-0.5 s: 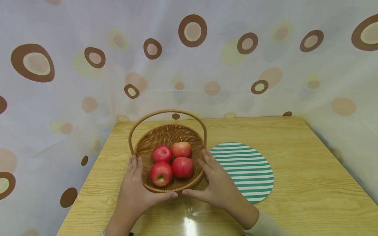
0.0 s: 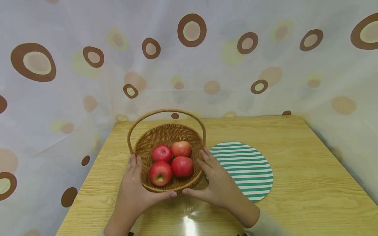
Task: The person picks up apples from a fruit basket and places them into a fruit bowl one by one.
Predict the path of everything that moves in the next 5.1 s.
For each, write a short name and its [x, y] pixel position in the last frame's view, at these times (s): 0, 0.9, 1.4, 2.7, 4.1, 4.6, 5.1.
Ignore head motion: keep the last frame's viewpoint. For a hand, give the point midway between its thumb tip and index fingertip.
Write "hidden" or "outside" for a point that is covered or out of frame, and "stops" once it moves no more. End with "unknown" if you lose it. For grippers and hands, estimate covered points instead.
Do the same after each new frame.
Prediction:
right hand: [194, 173] [193, 173] [192, 169] [181, 164] [184, 167] stops

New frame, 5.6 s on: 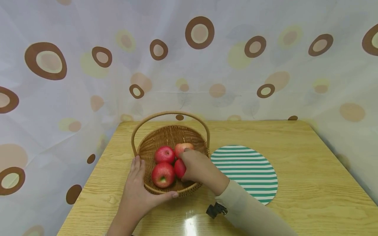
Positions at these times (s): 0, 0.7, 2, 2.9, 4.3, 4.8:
red apple: [181, 168] [181, 167] [184, 159] [191, 154] [208, 149] [218, 147]
right hand: [188, 169] [187, 168] [186, 158] [193, 154] [210, 152] [221, 149]

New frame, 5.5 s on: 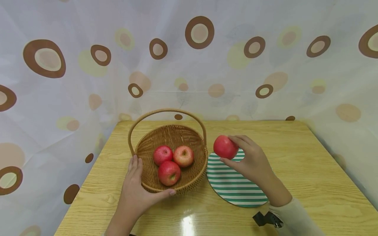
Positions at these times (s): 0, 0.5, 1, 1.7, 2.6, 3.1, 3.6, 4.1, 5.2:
red apple: [226, 147] [230, 149] [236, 149] [245, 149] [248, 151] [249, 153] [248, 156] stops
right hand: [227, 149] [231, 149] [236, 149] [244, 149] [248, 151] [248, 154] [246, 156] [245, 156] [231, 157]

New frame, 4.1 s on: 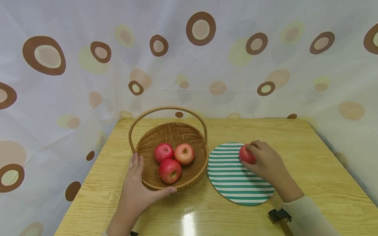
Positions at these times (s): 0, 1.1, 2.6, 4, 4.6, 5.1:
right hand: [246, 154] [232, 155] [207, 156] [192, 159] [186, 161] [180, 163]

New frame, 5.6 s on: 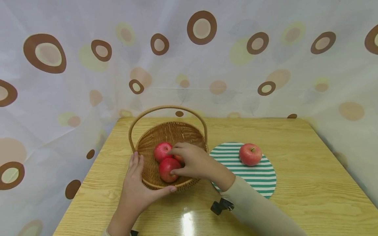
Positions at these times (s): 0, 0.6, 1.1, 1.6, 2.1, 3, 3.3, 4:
right hand: [174, 162] [169, 164] [167, 166] [169, 168] [170, 169] stops

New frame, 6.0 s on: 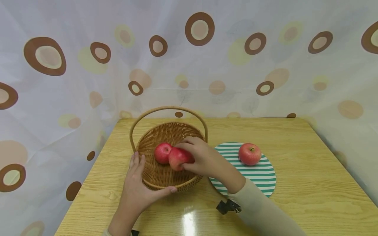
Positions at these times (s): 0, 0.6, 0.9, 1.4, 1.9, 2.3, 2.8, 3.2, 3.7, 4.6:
red apple: [180, 159] [187, 153] [195, 149] [204, 147] [217, 145] [222, 146] [226, 150] [227, 153] [228, 158] [227, 157]
right hand: [184, 156] [191, 151] [198, 148] [207, 145] [220, 144] [225, 144] [228, 147] [229, 150] stops

